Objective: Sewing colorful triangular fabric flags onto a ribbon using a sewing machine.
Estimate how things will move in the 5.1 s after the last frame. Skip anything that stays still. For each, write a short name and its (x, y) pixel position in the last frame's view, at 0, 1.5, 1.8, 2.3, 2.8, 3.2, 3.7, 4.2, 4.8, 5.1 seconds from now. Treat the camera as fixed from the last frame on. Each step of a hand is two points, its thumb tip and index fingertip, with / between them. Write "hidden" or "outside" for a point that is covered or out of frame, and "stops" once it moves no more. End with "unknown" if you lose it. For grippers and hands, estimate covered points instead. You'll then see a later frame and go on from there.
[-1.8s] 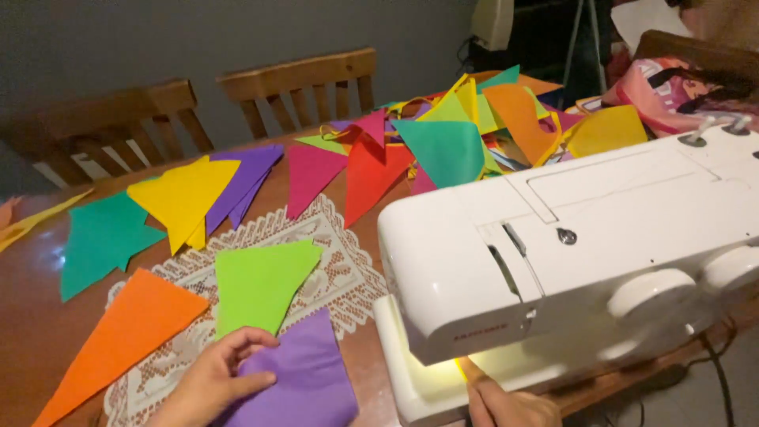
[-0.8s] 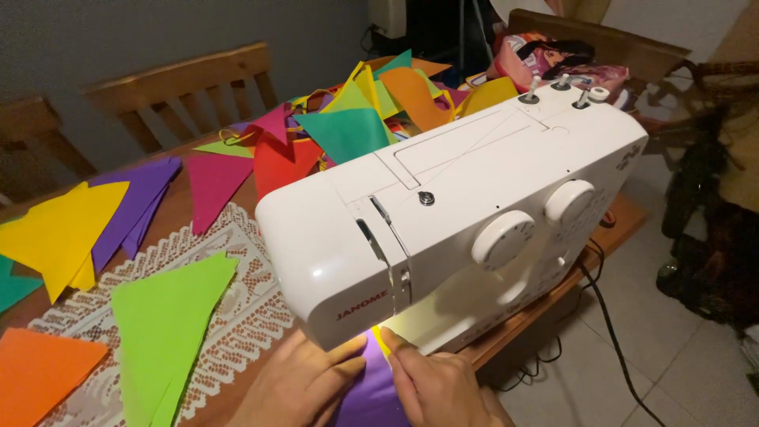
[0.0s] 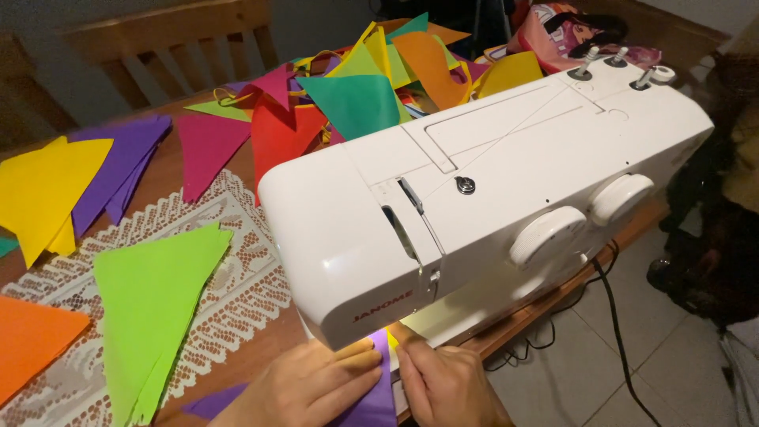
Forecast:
purple triangular fabric flag: (362, 403) (377, 398) (375, 396) (368, 386) (381, 389) (366, 393) (360, 384) (351, 378) (349, 379) (339, 380)
yellow ribbon: (391, 339) (392, 333) (391, 331) (390, 337) (404, 349) (392, 333) (395, 331) (389, 330) (399, 343) (392, 336)
left hand: (352, 390)/(378, 368) (362, 373)/(382, 344) (362, 367)/(375, 335) (368, 393)/(374, 331) (373, 382)/(385, 348) (382, 383)/(395, 356) (394, 379)/(396, 350) (373, 360)/(387, 334) (368, 363)/(383, 334) (375, 365)/(392, 337)
right hand: (404, 353)/(404, 356) (416, 359)/(398, 329) (406, 359)/(395, 326) (397, 367)/(398, 344) (421, 368)/(404, 330) (417, 383)/(402, 335) (417, 368)/(403, 334) (398, 372)/(394, 327) (404, 348)/(407, 349) (412, 387)/(400, 333)

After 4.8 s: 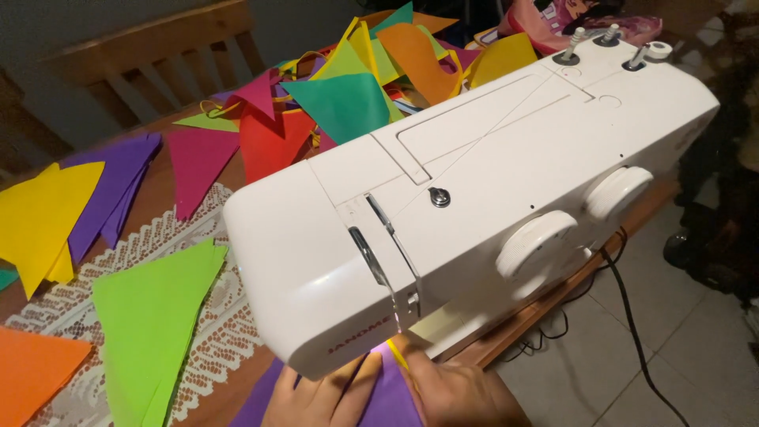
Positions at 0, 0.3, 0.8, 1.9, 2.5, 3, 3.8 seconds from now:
purple triangular fabric flag: (344, 397) (332, 401) (283, 394) (265, 377) (259, 378) (257, 370) (252, 349)
yellow ribbon: (397, 353) (387, 349) (388, 345) (393, 354) (383, 345) (379, 342) (393, 363)
left hand: (360, 382)/(374, 351) (367, 385)/(383, 354) (375, 385)/(387, 360) (372, 401)/(371, 354) (365, 383)/(376, 354) (363, 376)/(374, 348) (385, 423)/(375, 346)
right hand: (401, 359)/(407, 358) (411, 400)/(395, 345) (407, 376)/(394, 346) (400, 373)/(409, 366) (415, 383)/(388, 344) (404, 381)/(388, 349) (401, 380)/(395, 333)

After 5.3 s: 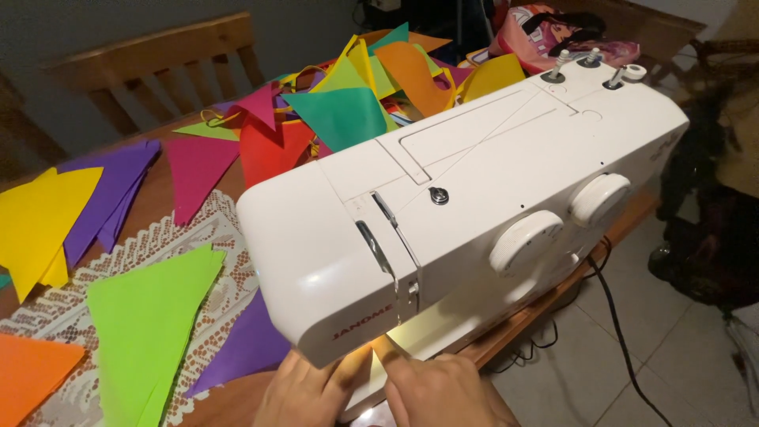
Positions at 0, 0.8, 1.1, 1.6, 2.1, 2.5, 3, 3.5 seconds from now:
purple triangular fabric flag: (255, 346) (249, 335) (248, 339) (246, 342) (244, 345) (241, 346) (237, 341) (239, 329)
yellow ribbon: (378, 343) (377, 347) (383, 352) (387, 358) (383, 350) (384, 348) (380, 345) (378, 343)
left hand: (372, 405)/(364, 343) (378, 415)/(357, 337) (378, 414)/(355, 346) (382, 421)/(378, 338) (383, 420)/(374, 337) (387, 424)/(376, 333) (384, 420)/(369, 337) (378, 414)/(351, 368)
right hand: (400, 383)/(409, 392) (399, 372)/(388, 350) (407, 386)/(398, 363) (406, 392)/(400, 373) (414, 388)/(392, 367) (423, 384)/(391, 352) (408, 372)/(389, 359) (392, 371)/(400, 370)

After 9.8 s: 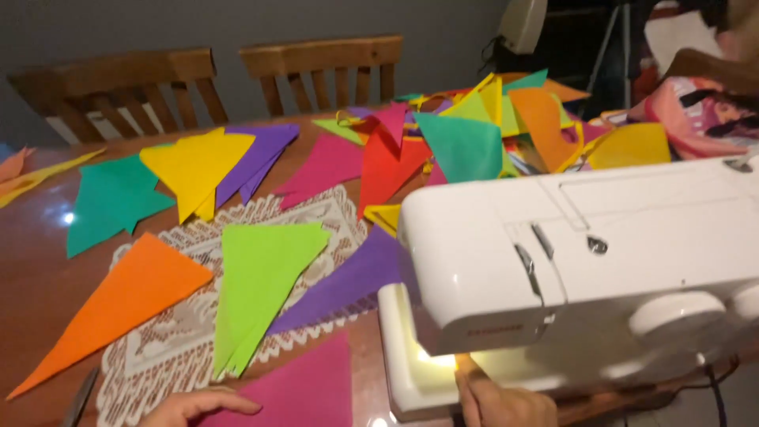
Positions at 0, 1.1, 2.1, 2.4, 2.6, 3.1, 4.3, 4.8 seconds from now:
magenta triangular fabric flag: (299, 391) (433, 415) (454, 400) (453, 402) (451, 401) (447, 403) (453, 402) (455, 409)
yellow ribbon: (458, 359) (466, 356) (469, 363) (468, 360) (467, 360) (465, 358) (471, 381) (461, 361)
left hand: outside/(257, 400) (416, 399)/(427, 372) (447, 410)/(456, 369) (451, 412)/(455, 364) (450, 411)/(452, 363) (448, 414)/(450, 360) (445, 388)/(458, 370) (446, 398)/(463, 373)
right hand: (465, 374)/(466, 377) (467, 377)/(473, 350) (478, 380)/(487, 409) (476, 387)/(475, 358) (468, 383)/(473, 368) (475, 393)/(469, 361) (473, 404)/(476, 362) outside/(469, 362)

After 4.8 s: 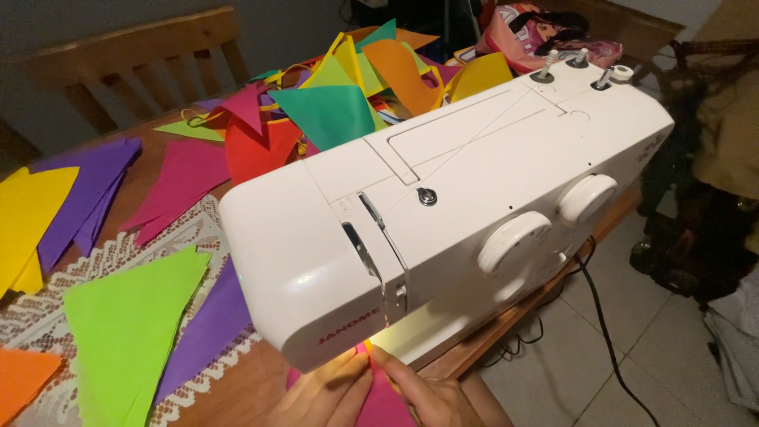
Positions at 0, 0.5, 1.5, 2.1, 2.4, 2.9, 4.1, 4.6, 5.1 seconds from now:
magenta triangular fabric flag: (374, 401) (361, 405) (351, 397) (337, 398) (331, 398) (323, 388) (258, 375) (253, 364) (257, 336)
left hand: (362, 394)/(372, 363) (367, 386)/(372, 365) (348, 383)/(355, 344) (369, 406)/(365, 355) (356, 387)/(366, 351) (350, 381)/(358, 343) (357, 382)/(365, 356) (350, 377)/(358, 349) (367, 421)/(352, 360)
right hand: (379, 424)/(379, 345) (395, 386)/(376, 349) (380, 407)/(386, 349) (374, 413)/(380, 344) outside/(382, 348) (395, 394)/(376, 344) (403, 381)/(379, 348) (391, 379)/(384, 373) (390, 376)/(385, 344)

